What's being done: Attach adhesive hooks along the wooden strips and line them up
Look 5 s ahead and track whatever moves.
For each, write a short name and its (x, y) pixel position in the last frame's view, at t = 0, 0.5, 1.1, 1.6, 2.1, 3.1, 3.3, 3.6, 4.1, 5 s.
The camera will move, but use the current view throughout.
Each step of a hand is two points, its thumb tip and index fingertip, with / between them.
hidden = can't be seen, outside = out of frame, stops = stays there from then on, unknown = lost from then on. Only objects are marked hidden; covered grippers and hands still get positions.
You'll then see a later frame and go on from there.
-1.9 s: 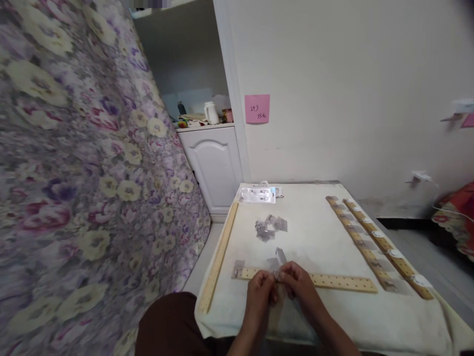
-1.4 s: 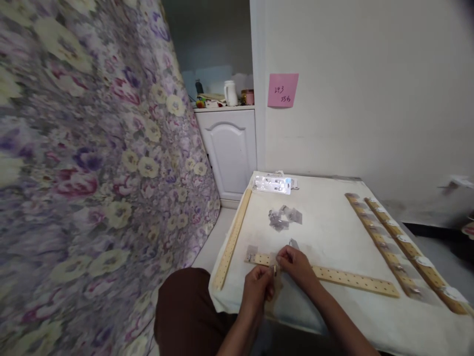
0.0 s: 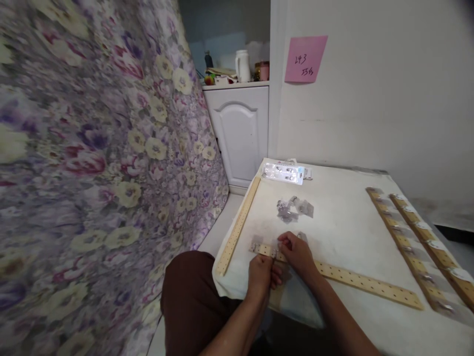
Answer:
clear adhesive hook: (302, 237) (302, 237) (302, 237) (302, 237) (302, 237) (302, 237) (301, 238) (307, 233) (305, 257) (304, 271)
left hand: (274, 259)/(275, 263) (274, 257)/(275, 264) (273, 256)/(275, 263) (273, 256)/(275, 263) (274, 255)/(275, 262) (272, 257)/(271, 266) (271, 256)/(271, 265) (271, 256)/(271, 266) (295, 269)/(293, 273) (302, 275)/(298, 280)
right hand: (282, 245)/(280, 242) (282, 246)/(280, 243) (279, 247)/(279, 243) (278, 249)/(279, 243) (277, 250)/(278, 242) (312, 247)/(312, 240) (303, 245)/(304, 238) (316, 237)/(314, 237) (317, 260)/(313, 258) (315, 262)/(310, 261)

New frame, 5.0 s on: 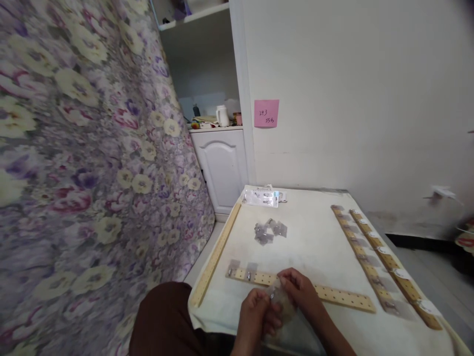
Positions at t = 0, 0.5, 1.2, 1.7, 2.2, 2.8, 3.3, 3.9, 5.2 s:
clear adhesive hook: (274, 291) (272, 283) (272, 279) (273, 279) (273, 280) (273, 280) (272, 280) (273, 281) (271, 277)
left hand: (270, 293)/(268, 301) (270, 289)/(268, 298) (270, 286)/(273, 292) (272, 283)/(275, 292) (272, 284)/(275, 293) (271, 284)/(273, 292) (271, 284)/(274, 292) (271, 285)/(274, 293) (270, 294)/(271, 297)
right hand: (282, 280)/(279, 280) (277, 274)/(270, 272) (277, 274)/(270, 267) (277, 277)/(270, 269) (277, 277)/(272, 273) (276, 277)/(272, 275) (276, 276)/(272, 275) (275, 276)/(272, 275) (296, 295)/(292, 288)

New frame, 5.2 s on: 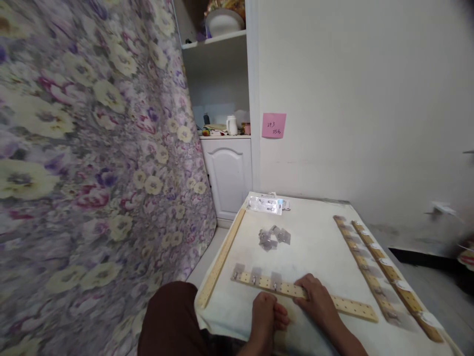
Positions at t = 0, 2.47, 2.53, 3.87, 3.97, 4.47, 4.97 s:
perforated wooden strip: (299, 293) (286, 286) stops
clear adhesive hook: (256, 276) (245, 267) stops
clear adhesive hook: (276, 282) (264, 274) stops
clear adhesive hook: hidden (290, 270) (292, 274) (285, 279) stops
left hand: (275, 298)/(276, 301) (284, 292)/(280, 298) (284, 288)/(282, 296) (282, 283)/(282, 291) stops
right hand: (300, 300)/(296, 293) (297, 265)/(298, 269) (296, 269)/(298, 273) (289, 276)/(281, 268) (289, 278)/(281, 267) (290, 282)/(282, 270) (289, 282)/(282, 274)

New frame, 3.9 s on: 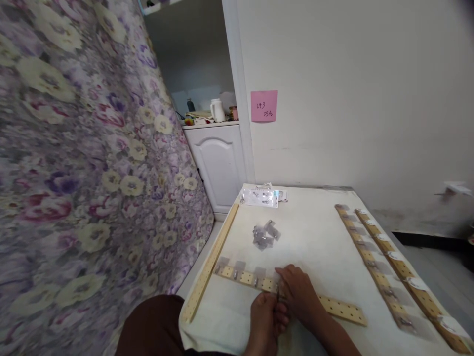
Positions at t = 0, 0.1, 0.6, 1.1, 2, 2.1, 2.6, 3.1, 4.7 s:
right hand: (285, 282)/(276, 273) (285, 284)/(276, 271) (286, 289)/(277, 275) (285, 289)/(277, 279) (285, 289)/(277, 280) (285, 288)/(278, 281) (285, 288)/(277, 281) (283, 286)/(277, 283) (293, 282)/(286, 278)

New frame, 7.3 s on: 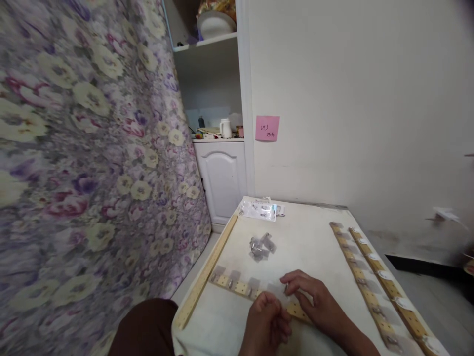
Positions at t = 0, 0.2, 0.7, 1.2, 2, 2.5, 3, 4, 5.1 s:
clear adhesive hook: (233, 280) (233, 280) (233, 280) (233, 280) (233, 280) (233, 280) (233, 280) (233, 280) (241, 266)
clear adhesive hook: (253, 287) (253, 287) (253, 287) (253, 287) (253, 287) (253, 287) (253, 287) (253, 287) (258, 276)
clear adhesive hook: (285, 292) (283, 300) (292, 305) (292, 304) (293, 302) (293, 301) (293, 301) (292, 300) (294, 295)
left hand: (282, 299)/(277, 305) (283, 303)/(276, 308) (288, 310)/(282, 317) (292, 313)/(292, 321) (294, 310)/(296, 318) (294, 309)/(297, 318) unknown
right hand: (297, 293)/(290, 300) (295, 297)/(284, 304) (296, 292)/(293, 288) (300, 296)/(292, 293) (300, 296)/(293, 292) (300, 302)/(292, 291) (302, 306)/(292, 292) (301, 305)/(295, 289) (313, 316)/(315, 309)

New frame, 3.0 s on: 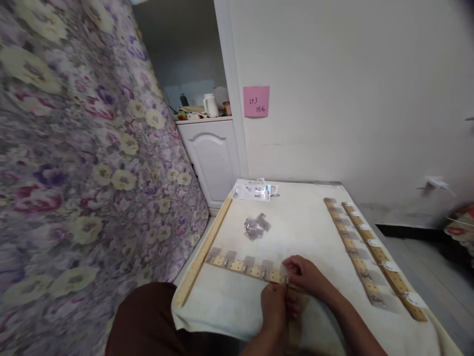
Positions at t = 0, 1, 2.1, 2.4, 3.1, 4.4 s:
perforated wooden strip: (272, 276) (272, 276) (272, 268) (270, 269) (273, 265) (273, 265)
clear adhesive hook: (229, 259) (229, 259) (234, 248) (232, 248) hidden (238, 243)
clear adhesive hook: (248, 264) (248, 264) (251, 255) stops
clear adhesive hook: (266, 269) (266, 269) (268, 262) stops
clear adhesive hook: hidden hidden hidden hidden (250, 226) (299, 260)
right hand: (293, 278)/(285, 266) (293, 278)/(287, 264) (304, 286)/(305, 280) (300, 286)/(301, 280) (301, 276)/(297, 272) (301, 252)/(302, 255)

